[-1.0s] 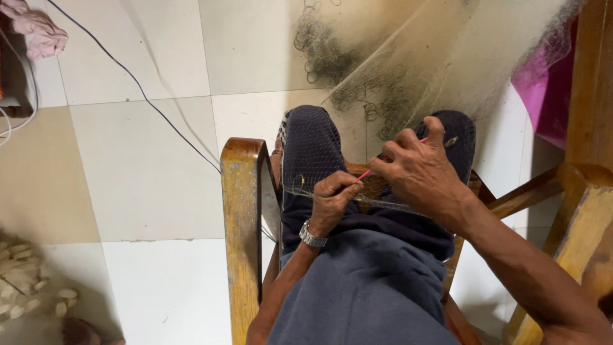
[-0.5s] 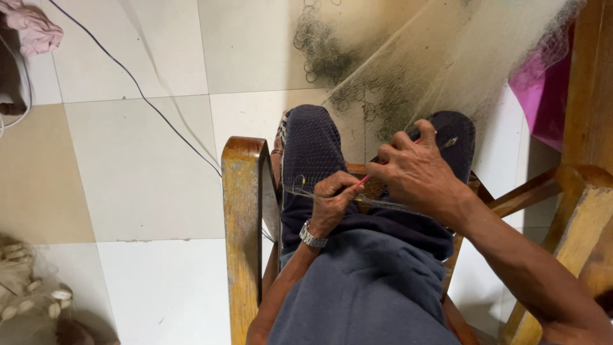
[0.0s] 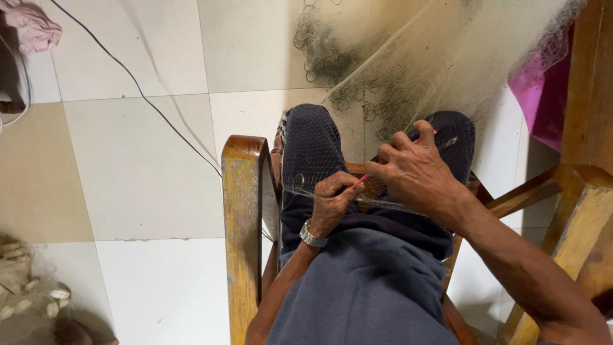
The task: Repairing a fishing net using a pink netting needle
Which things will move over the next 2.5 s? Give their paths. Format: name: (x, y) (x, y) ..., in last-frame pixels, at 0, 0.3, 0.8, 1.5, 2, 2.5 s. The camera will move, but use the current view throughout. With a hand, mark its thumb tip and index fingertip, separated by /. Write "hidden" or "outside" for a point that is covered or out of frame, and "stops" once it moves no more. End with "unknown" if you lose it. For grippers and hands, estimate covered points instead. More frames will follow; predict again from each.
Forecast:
pink netting needle: (395, 159) (392, 156) (368, 181) (263, 240) (261, 218) (266, 212)
translucent fishing net: (431, 86) (431, 86) (428, 85) (437, 93) (444, 97) (454, 96)
left hand: (364, 186)/(362, 185) (364, 185)/(362, 186) (360, 186)/(358, 186) (347, 191)/(352, 189) (353, 193)/(356, 187) (366, 203)/(360, 188)
right hand: (378, 171)/(379, 172) (384, 164)/(384, 165) (353, 190)/(353, 192) (248, 252)/(251, 251) (245, 230)/(239, 228) (255, 219)/(250, 220)

